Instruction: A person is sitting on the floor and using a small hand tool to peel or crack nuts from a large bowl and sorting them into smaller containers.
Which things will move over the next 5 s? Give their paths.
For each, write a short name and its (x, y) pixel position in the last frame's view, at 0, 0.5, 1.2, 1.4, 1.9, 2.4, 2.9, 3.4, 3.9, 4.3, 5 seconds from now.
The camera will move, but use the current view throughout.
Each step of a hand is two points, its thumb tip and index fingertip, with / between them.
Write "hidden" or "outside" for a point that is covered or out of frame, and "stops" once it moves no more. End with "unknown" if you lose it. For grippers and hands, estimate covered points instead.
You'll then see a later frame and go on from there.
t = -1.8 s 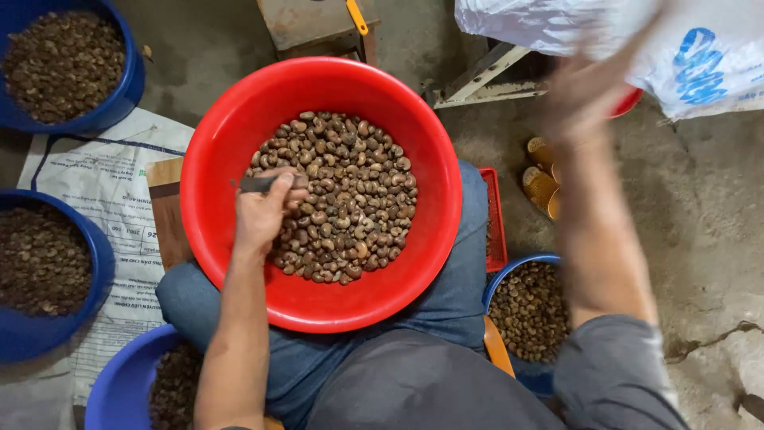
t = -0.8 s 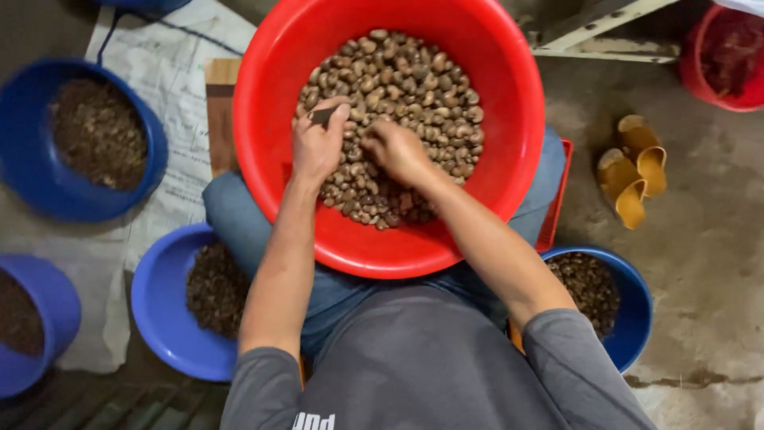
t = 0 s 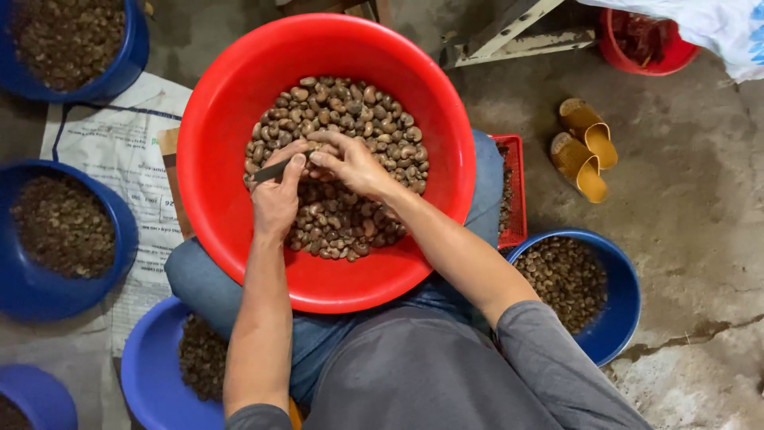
right hand: (320, 154)/(313, 133) (319, 157)/(310, 137) (317, 161)/(311, 138) (317, 163)/(312, 138) (315, 167)/(312, 142) (319, 170)/(313, 147) (320, 173)/(318, 155) (322, 173)/(316, 150) (319, 170)/(313, 150) (313, 161)/(311, 140) (319, 158)/(314, 139)

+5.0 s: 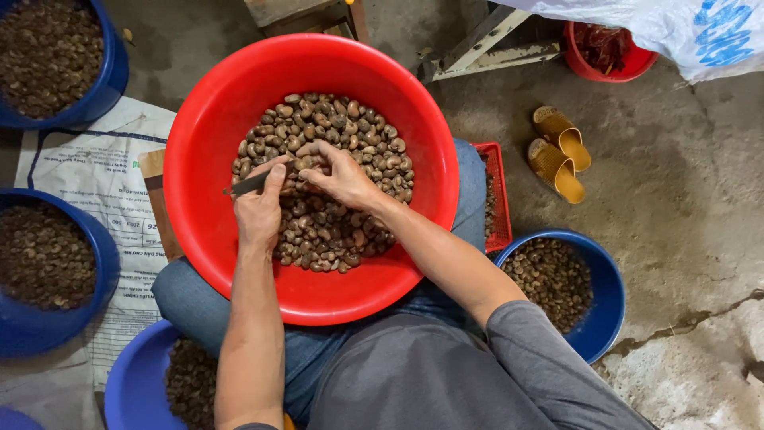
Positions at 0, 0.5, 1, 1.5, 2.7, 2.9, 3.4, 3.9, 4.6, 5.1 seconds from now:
small dark peeling knife: (250, 184) (253, 182) (253, 182) (254, 183) (271, 181) (263, 179) (278, 182) (277, 177) (273, 182) (269, 187)
handful of brown cashew nuts: (306, 161) (307, 163) (308, 163) (305, 169) (308, 170) (340, 158) hidden hidden hidden hidden
handful of brown cashew nuts: hidden hidden hidden hidden hidden hidden hidden hidden (320, 207) (312, 176)
right hand: (307, 172)/(302, 153) (305, 172)/(302, 152) (302, 176)/(303, 156) (300, 181)/(301, 160) (307, 174)/(309, 171) (331, 156)/(329, 150) (539, 234)/(552, 242) (478, 158)/(474, 145) (325, 215)/(315, 204) (305, 181)/(303, 163)

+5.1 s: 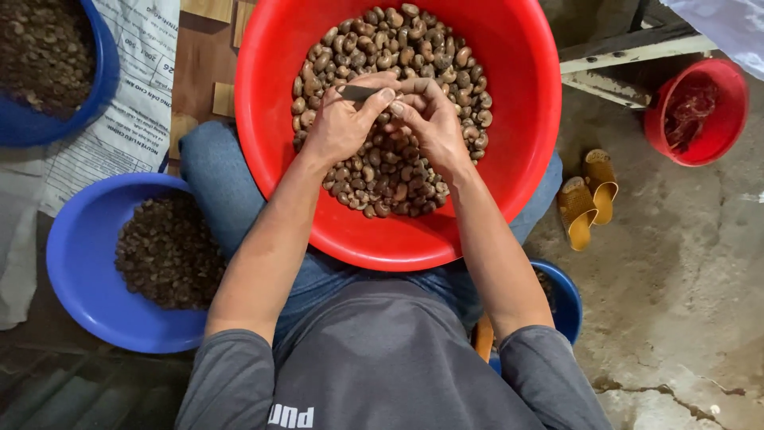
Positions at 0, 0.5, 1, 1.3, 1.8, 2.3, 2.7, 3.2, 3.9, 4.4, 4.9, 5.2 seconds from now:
small dark peeling knife: (359, 93) (357, 94) (351, 90) (347, 86) (355, 92) (355, 87) (354, 89) (354, 88) (351, 84) (353, 84) (351, 84) (340, 81)
handful of brown cashew nuts: (403, 104) (403, 100) (401, 94) (401, 91) (406, 90) (404, 91) (406, 92) (405, 86) (399, 87) (399, 87) (403, 87) (425, 88)
left hand: (388, 97)/(398, 87) (389, 99)/(400, 94) (386, 93)/(396, 83) (384, 89)/(396, 83) (390, 90)/(399, 83) (393, 87)/(402, 80) (396, 87)/(404, 81) (397, 85)/(405, 78) (391, 84)/(400, 77) (394, 83)/(401, 77) (393, 83)/(399, 77) (381, 75)/(387, 71)
right hand: (396, 107)/(399, 85) (394, 108)/(402, 77) (392, 108)/(407, 76) (395, 104)/(408, 75) (390, 104)/(407, 70) (400, 99)/(412, 63) (395, 100)/(406, 66) (403, 96)/(408, 63) (396, 98)/(405, 67) (398, 99)/(405, 68) (398, 102)/(406, 70) (419, 99)/(434, 67)

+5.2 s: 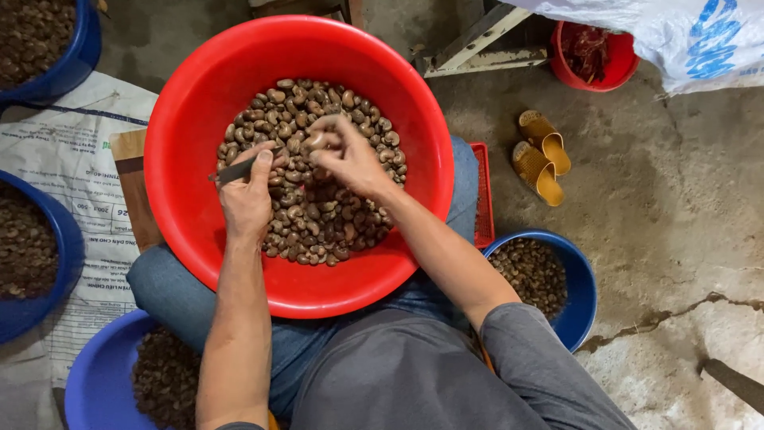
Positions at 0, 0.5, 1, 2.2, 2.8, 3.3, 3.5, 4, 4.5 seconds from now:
small dark peeling knife: (236, 171) (251, 176) (264, 177) (266, 180) (252, 176) (258, 178) (256, 178) (260, 178) (264, 180)
handful of brown cashew nuts: (318, 142) (548, 211) hidden hidden hidden hidden hidden hidden hidden
left hand: (268, 152)/(275, 145) (277, 162)/(280, 152) (284, 168)/(283, 156) (289, 170)/(294, 158) (280, 167)/(289, 154) (285, 167)/(291, 156) (283, 164)/(292, 156) (287, 167)/(296, 157) (289, 167)/(298, 158)
right hand: (317, 153)/(317, 123) (531, 207)/(549, 200) (524, 218)/(532, 210) (304, 170)/(299, 145) (304, 171)/(298, 140) (305, 170)/(298, 141) (304, 171)/(297, 144) (303, 169)/(309, 147) (299, 170)/(317, 153)

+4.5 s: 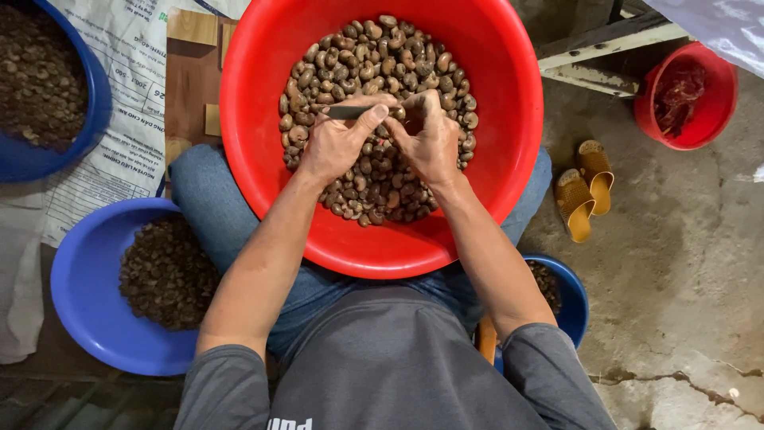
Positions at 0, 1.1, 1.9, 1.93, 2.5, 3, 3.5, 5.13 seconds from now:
handful of brown cashew nuts: (400, 112) (391, 112) (396, 107) (397, 106) (397, 106) (584, 189) (560, 269) hidden
left hand: (382, 109)/(392, 103) (381, 105)/(387, 99) (382, 111)/(393, 98) (383, 114)/(392, 101) (385, 113)/(395, 102) (376, 107)/(383, 99) (379, 112)/(387, 100) (373, 107)/(374, 103)
right hand: (381, 115)/(408, 105) (388, 111)/(392, 98) (409, 102)/(393, 84) (409, 102)/(394, 84) (408, 101)/(392, 89) (591, 196)/(593, 179) (586, 261)/(579, 254) unknown

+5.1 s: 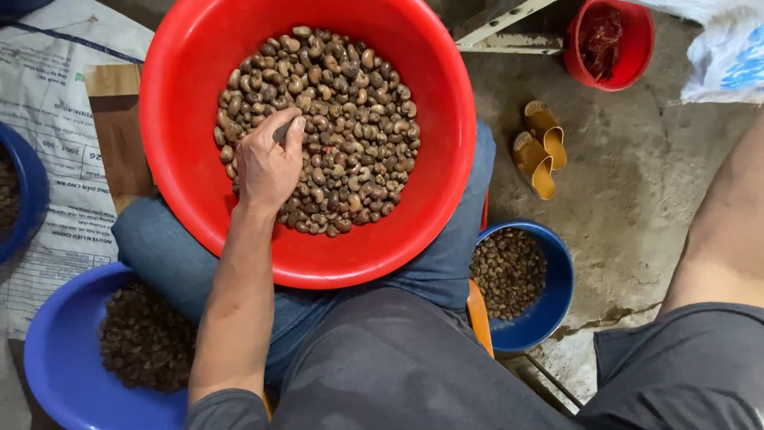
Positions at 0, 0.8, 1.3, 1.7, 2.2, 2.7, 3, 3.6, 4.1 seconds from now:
small dark peeling knife: (283, 131) (283, 136) (282, 137) (279, 133) (280, 131) (268, 128) (265, 129) (253, 125) (250, 126)
handful of brown cashew nuts: hidden hidden hidden hidden (317, 170) (314, 123) (311, 122) (307, 117) (306, 115)

